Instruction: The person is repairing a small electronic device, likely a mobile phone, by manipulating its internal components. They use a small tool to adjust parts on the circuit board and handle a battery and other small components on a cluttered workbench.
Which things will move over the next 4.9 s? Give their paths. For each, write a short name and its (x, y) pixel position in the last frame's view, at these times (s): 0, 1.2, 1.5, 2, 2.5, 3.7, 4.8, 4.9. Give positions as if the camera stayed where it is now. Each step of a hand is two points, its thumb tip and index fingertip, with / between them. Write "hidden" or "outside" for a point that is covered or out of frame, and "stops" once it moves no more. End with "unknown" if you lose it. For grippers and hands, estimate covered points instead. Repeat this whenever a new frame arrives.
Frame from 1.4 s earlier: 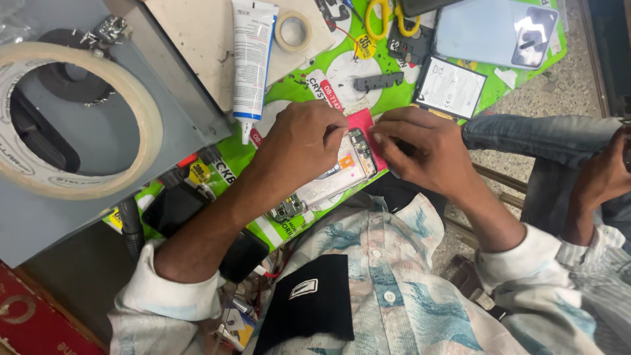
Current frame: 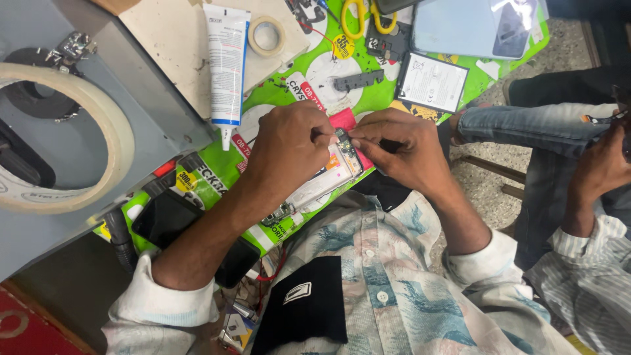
small black plastic phone speaker cover: (359, 80) (361, 87) (355, 86) (340, 94) (341, 83) (485, 91) (470, 112) (462, 112)
left hand: (331, 134)/(326, 135) (327, 134)/(318, 123) (345, 119)/(327, 60) (324, 85)/(333, 77) (318, 87)/(323, 76) (330, 97)/(336, 86) (321, 129)/(329, 123) (337, 113)/(346, 109)
right hand: (363, 147)/(356, 131) (375, 94)/(375, 77) (365, 101)/(372, 89) (346, 108)/(360, 95) (356, 97)/(365, 84) (490, 106)/(503, 103) (484, 109)/(489, 106) (476, 113)/(490, 100)

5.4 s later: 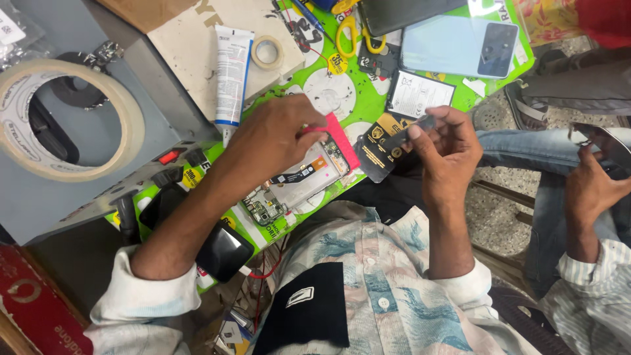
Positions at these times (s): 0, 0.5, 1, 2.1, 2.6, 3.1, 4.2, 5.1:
small black plastic phone speaker cover: (410, 133) (346, 148) (371, 158) (338, 167) (363, 177) (365, 175) (380, 176) (348, 152)
opened phone with exposed circuit board: (295, 180) (293, 182) (288, 182) (284, 182) (289, 178) hidden (317, 186) (294, 175)
flat red pad: (332, 130) (332, 130) (332, 130) (332, 130) (332, 130) (332, 130) (332, 130) (312, 130)
left hand: (323, 136)/(321, 127) (317, 142)/(317, 135) (313, 143)/(312, 138) (307, 140)/(309, 137) (316, 138)/(316, 131) (351, 170)/(355, 157) (345, 155)/(342, 141) (317, 188)/(316, 140)
right hand: (414, 133)/(431, 115) (353, 159)/(357, 144) (381, 152)/(392, 132) (353, 180)/(351, 178) (374, 197)/(380, 193) (373, 186)/(381, 185) (393, 184)/(401, 183) (357, 147)/(354, 135)

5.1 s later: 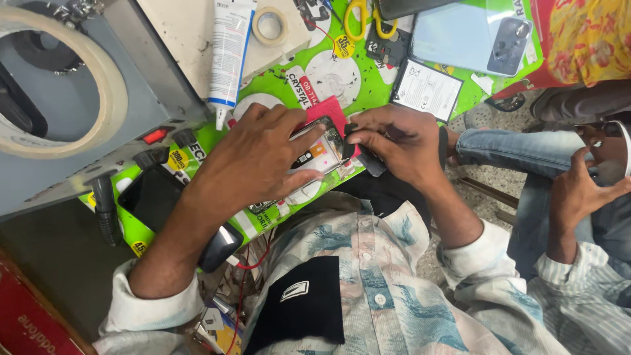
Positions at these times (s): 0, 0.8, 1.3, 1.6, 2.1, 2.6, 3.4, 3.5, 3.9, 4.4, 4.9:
small black plastic phone speaker cover: (350, 140) (338, 148) (335, 148) (333, 148) (332, 147) (339, 149) (356, 140) (374, 127) (365, 138) (357, 130) (355, 127)
opened phone with exposed circuit board: (296, 163) (285, 158) (285, 158) (282, 157) (282, 158) (283, 158) (284, 158) (286, 158) (284, 161) (284, 160) (276, 156)
flat red pad: (317, 114) (296, 121) (289, 115) stops
left hand: (318, 178)/(320, 125) (296, 190)/(304, 141) (296, 188)/(303, 142) (296, 188)/(304, 139) (298, 184)/(304, 140) (299, 185)/(307, 142) (306, 187)/(304, 149) (307, 188)/(304, 148) (319, 162)/(303, 147) (311, 147)/(307, 136) (302, 158)/(299, 142)
right hand: (360, 135)/(358, 122) (345, 143)/(342, 126) (338, 146)/(339, 123) (336, 151)/(336, 125) (328, 156)/(337, 122) (340, 150)/(349, 129) (366, 135)/(387, 129) (382, 116)/(404, 103) (368, 127)/(380, 115) (333, 143)/(367, 110) (317, 138)/(331, 104)

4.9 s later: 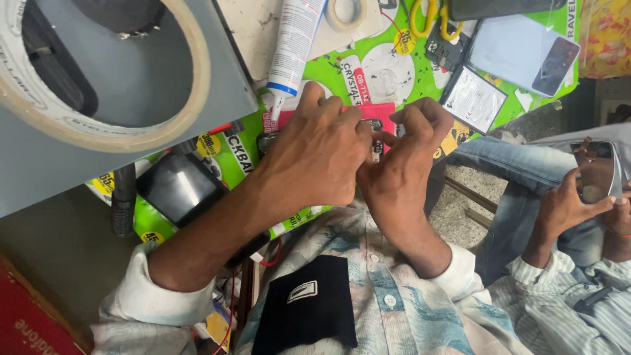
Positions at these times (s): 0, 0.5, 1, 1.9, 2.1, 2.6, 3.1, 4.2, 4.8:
small black plastic phone speaker cover: (405, 133) (405, 130) (404, 127) (405, 130) (405, 139) (402, 138) (413, 143) (378, 148) (376, 144)
left hand: (351, 158)/(348, 141) (350, 142)/(350, 130) (350, 136)/(350, 128) (355, 135)/(368, 131) (351, 135)/(357, 138) (354, 145)/(355, 143) (353, 144)/(355, 141) (349, 184)/(356, 142) (351, 185)/(354, 143)
right hand: (363, 138)/(400, 108) (378, 135)/(431, 111) (391, 137)/(426, 101) (386, 135)/(415, 83) (408, 129)/(427, 95) (396, 153)/(422, 124) (413, 154)/(417, 151) (381, 163)/(382, 133) (379, 165)/(380, 136)

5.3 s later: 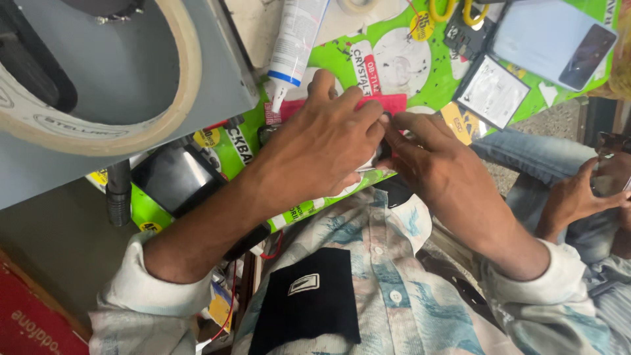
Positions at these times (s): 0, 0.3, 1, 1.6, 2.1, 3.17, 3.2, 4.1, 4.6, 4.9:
left hand: (355, 176)/(367, 126) (354, 166)/(365, 120) (361, 130)/(369, 121) (375, 124)/(373, 122) (374, 118)/(368, 118) (356, 117)/(373, 100) (356, 117)/(372, 101) (357, 114)/(365, 103) (365, 112)/(366, 96) (375, 162)/(373, 143)
right hand: (385, 171)/(382, 131) (385, 169)/(382, 126) (390, 175)/(383, 137) (405, 165)/(383, 135) (401, 169)/(385, 124) (395, 160)/(384, 112) (394, 159)/(383, 111) (383, 113)/(378, 98) stops

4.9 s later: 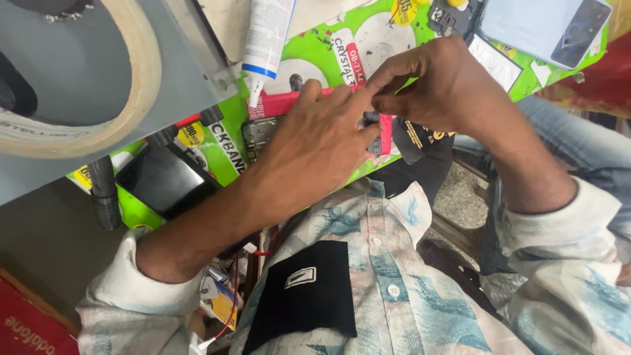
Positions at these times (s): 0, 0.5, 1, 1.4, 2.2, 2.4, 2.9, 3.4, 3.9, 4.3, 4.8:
small black plastic phone speaker cover: (374, 131) (377, 128) (378, 131) (384, 129) (386, 123) stops
opened phone with exposed circuit board: (312, 142) (314, 139) (314, 139) (314, 138) (318, 135) (314, 133) (327, 130) (331, 129) (314, 134) (318, 134) (319, 134)
thin blue screwdriver: hidden hidden hidden hidden outside outside outside (553, 72) (504, 76) (493, 78) (492, 76)
left hand: (368, 153)/(366, 134) (362, 161)/(374, 128) (353, 170)/(372, 129) (355, 170)/(376, 126) (350, 159)/(370, 140) (348, 158)/(366, 139) (369, 160)/(373, 142) (367, 162)/(365, 148) (355, 164)/(352, 150) (362, 161)/(360, 148) (362, 159)/(372, 133)
right hand: (379, 105)/(368, 88) (380, 100)/(389, 89) (384, 99)/(390, 88) (391, 166)/(405, 157) (442, 7)/outside outside outside (514, 94)/(623, 67) (469, 74)/(558, 72) (455, 76)/(542, 72) (449, 75)/(545, 64)

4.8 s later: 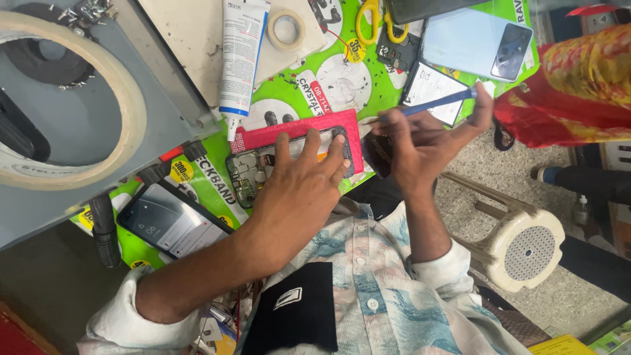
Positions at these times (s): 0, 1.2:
thin blue screwdriver: (429, 106) (392, 102)
left hand: (329, 186)/(337, 162) (322, 195)/(321, 177)
right hand: (398, 107)/(473, 92) (362, 116)/(428, 82)

